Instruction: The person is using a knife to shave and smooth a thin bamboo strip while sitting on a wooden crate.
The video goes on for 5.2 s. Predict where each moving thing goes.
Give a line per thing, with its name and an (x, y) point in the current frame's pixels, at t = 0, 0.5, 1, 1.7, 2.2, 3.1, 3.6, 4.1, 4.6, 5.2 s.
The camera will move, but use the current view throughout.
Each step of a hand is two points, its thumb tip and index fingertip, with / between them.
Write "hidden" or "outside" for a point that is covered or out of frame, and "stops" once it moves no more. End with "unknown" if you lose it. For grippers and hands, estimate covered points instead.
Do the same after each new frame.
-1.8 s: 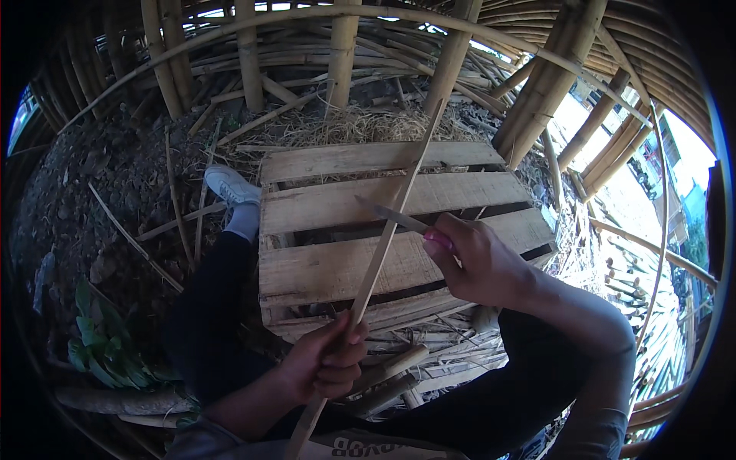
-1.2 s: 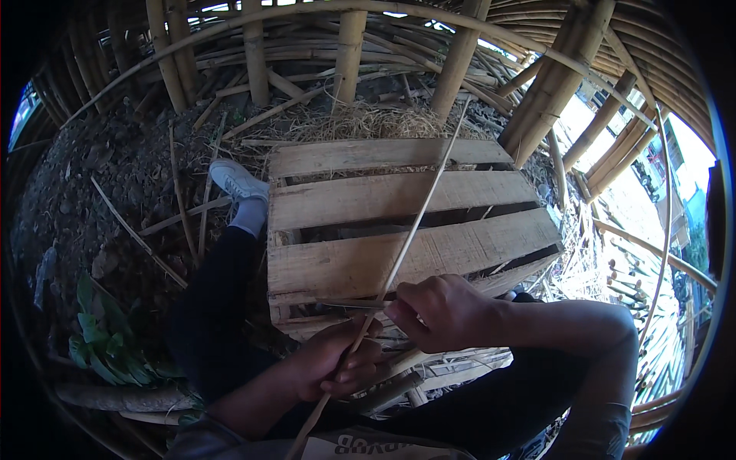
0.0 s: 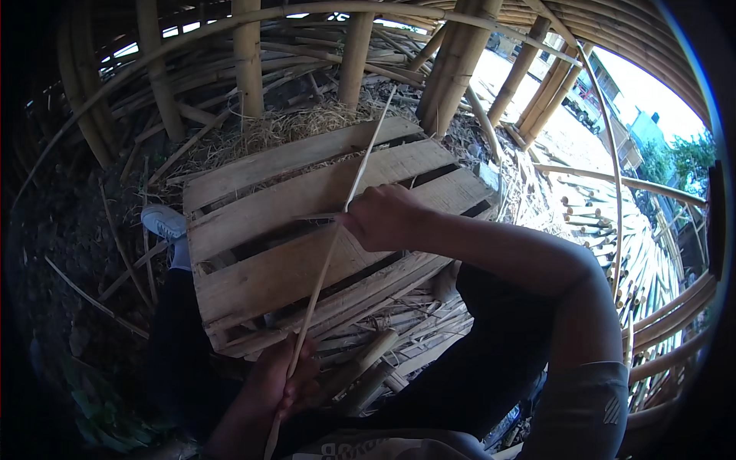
thin bamboo strip: (325, 267) (327, 250) (320, 268) (312, 277) (325, 271) (318, 272) (316, 273) (319, 277) (304, 288) (300, 290)
knife with pink handle: (336, 216) (303, 300) (306, 310) (317, 276) (325, 297) (338, 258) (341, 263) (323, 315) (321, 261) (324, 277)
left hand: (289, 331)/(307, 358) (283, 330)/(300, 351) (288, 328)/(303, 353) (289, 332)/(306, 359) (297, 336)/(310, 362) (287, 333)/(302, 361) (285, 333)/(298, 360) (290, 333)/(302, 360) (286, 336)/(288, 353) (283, 336)/(280, 354)
right hand: (334, 231)/(359, 233) (311, 294)/(328, 289) (323, 295)/(327, 294) (337, 265)/(348, 265) (341, 260)/(353, 258) (345, 227)/(367, 229) (353, 250)/(367, 249) (340, 283)/(361, 282) (352, 245)/(348, 243) (350, 262)/(350, 256)

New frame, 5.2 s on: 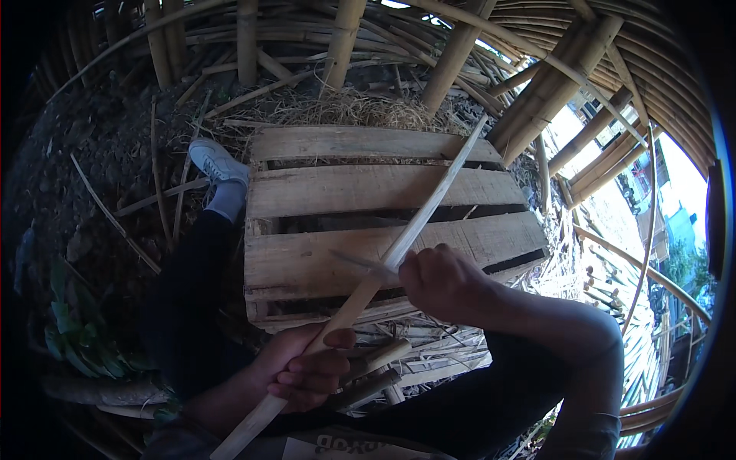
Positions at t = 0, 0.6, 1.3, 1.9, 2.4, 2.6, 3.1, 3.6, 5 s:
thin bamboo strip: (373, 282) (370, 283) (371, 287) (374, 286) (375, 282) (377, 282) (379, 280) (379, 279) (391, 273)
knife with pink handle: (386, 273) (386, 268) (409, 229) (428, 212) (430, 204) (450, 195) (443, 202) (449, 195) (387, 215)
left hand: (334, 322)/(331, 342) (331, 314)/(329, 332) (337, 319)/(334, 341) (335, 318)/(336, 343) (332, 316)/(337, 341) (332, 317)/(337, 342) (332, 315)/(336, 341) (333, 317)/(336, 342) (343, 318)/(349, 346)
right hand: (417, 266)/(421, 261) (404, 262)/(412, 264) (417, 230)/(436, 238) (423, 231)/(450, 241) (432, 235)/(444, 234) (439, 221)/(452, 226) (435, 231)/(450, 229) (441, 227)/(447, 225) (428, 225)/(396, 198)

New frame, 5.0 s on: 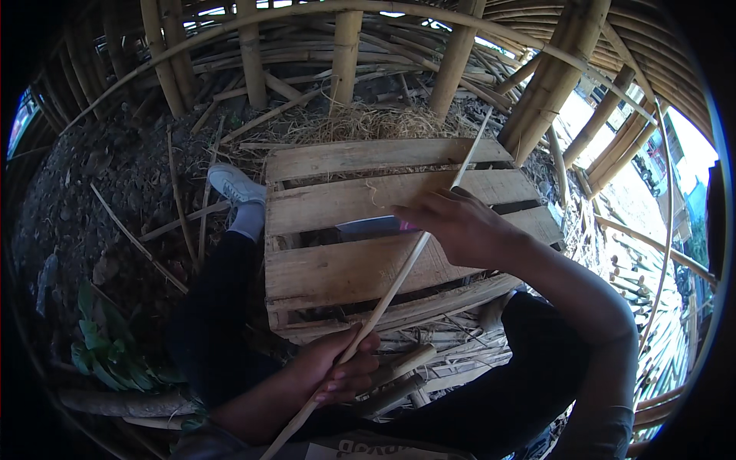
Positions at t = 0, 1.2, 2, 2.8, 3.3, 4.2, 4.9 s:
thin bamboo strip: (400, 278) (406, 272) (409, 251) (398, 250) (399, 256) (402, 257) (395, 252)
knife with pink handle: (393, 224) (424, 224) (442, 195) (422, 215) (405, 238) (366, 290) (396, 235)
left hand: (357, 324)/(363, 350) (359, 328)/(369, 354) (345, 317)/(356, 348) (336, 315)/(339, 338) (339, 320)/(343, 346) (341, 321)/(350, 345) (333, 321)/(341, 340)
right hand: (434, 231)/(400, 207) (453, 216)/(438, 214) (447, 189)/(460, 217) (430, 215)/(456, 246) (412, 220)/(433, 254) (378, 269)/(388, 273) (395, 253)/(404, 272)

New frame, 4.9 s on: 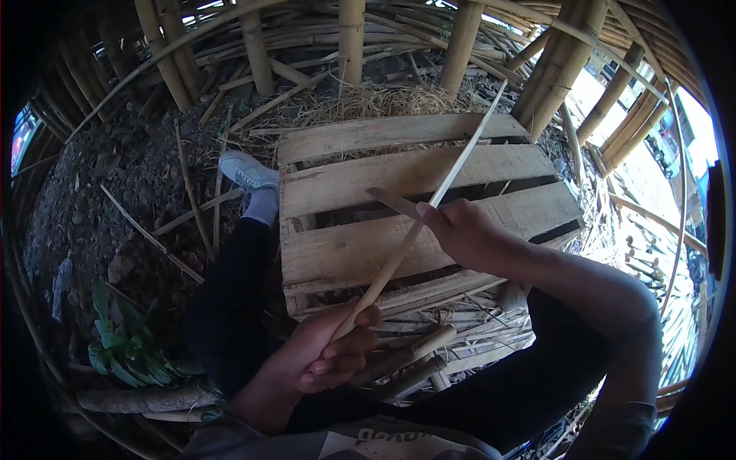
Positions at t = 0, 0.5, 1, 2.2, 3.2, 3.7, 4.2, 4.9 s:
thin bamboo strip: (416, 230) (423, 229) (424, 232) (388, 222) (378, 210) (407, 216) (520, 317) (575, 435)
knife with pink handle: (416, 213) (394, 243) (367, 306) (461, 214) (449, 194) (478, 166) (476, 195) (476, 195)
left hand: (354, 304)/(363, 324) (358, 304)/(367, 330) (358, 310)/(368, 331) (326, 303)/(335, 324) (322, 297)/(334, 320) (323, 332)/(335, 364) (402, 392)/(424, 432) (504, 459)/outside
right hand: (416, 231)/(426, 251) (406, 248)/(419, 266) (390, 289)/(396, 281) (480, 221)/(467, 202) (458, 202)/(459, 195) (488, 182)/(494, 179) (536, 397)/(535, 394) (457, 458)/(463, 447)

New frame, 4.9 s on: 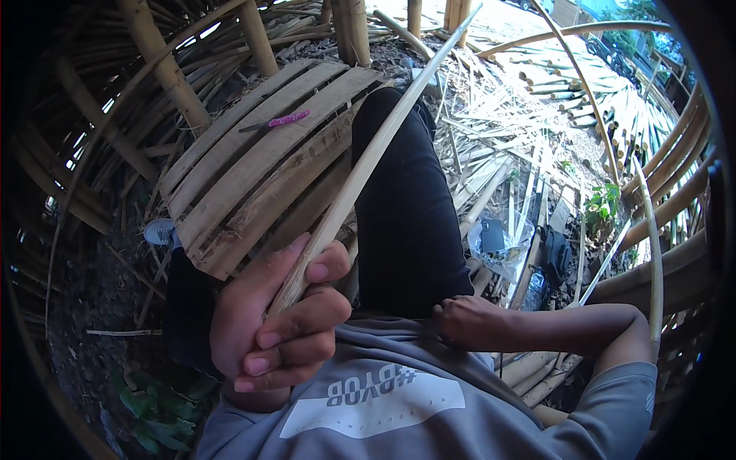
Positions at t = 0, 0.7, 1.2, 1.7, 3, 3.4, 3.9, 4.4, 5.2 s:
thin bamboo strip: (365, 168) (319, 173) (312, 175) (282, 183) (263, 185) (248, 185) (243, 194) (251, 187) (294, 168)
left hand: (295, 233)/(309, 268) (267, 235)/(281, 263) (260, 239)/(272, 266) (243, 244)/(251, 267) (235, 244)/(242, 264) (221, 242)/(231, 261) (213, 245)/(226, 266) (217, 244)/(227, 264) (250, 233)/(258, 253)
right hand: (444, 328)/(443, 315) (460, 326)/(460, 313) (452, 334)/(446, 321) (383, 352)/(390, 348) (379, 335)/(376, 338) (386, 339)/(389, 339) (438, 311)/(428, 296) (462, 333)/(453, 315) (444, 335)/(467, 343)

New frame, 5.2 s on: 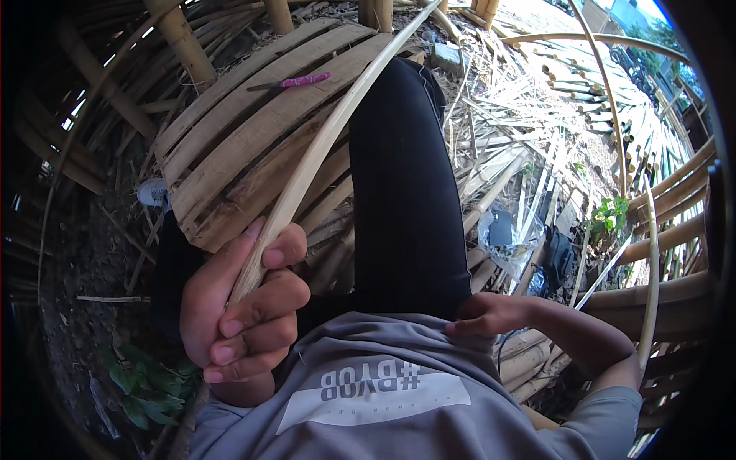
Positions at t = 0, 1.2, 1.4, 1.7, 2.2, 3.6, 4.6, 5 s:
thin bamboo strip: (320, 147) (228, 102) (245, 107) (258, 108) (260, 81) (260, 93) (248, 93) (247, 100)
knife with pink handle: (289, 83) (286, 91) (296, 88) (317, 49) (258, 125) (263, 112) (246, 131) (247, 163)
left hand: (257, 221)/(269, 252) (194, 211)/(205, 223) (201, 223)/(209, 228) (211, 227)/(218, 234) (241, 169)/(245, 174) (246, 184)/(263, 201) (233, 177)/(234, 186) (235, 181)/(237, 192)
right hand: (450, 335)/(468, 343) (298, 102)/(306, 86) (311, 92)/(316, 87) (330, 56)/(336, 53) (270, 127)/(291, 126) (271, 122)/(290, 114) (256, 135)/(275, 131) (252, 146)/(271, 140)

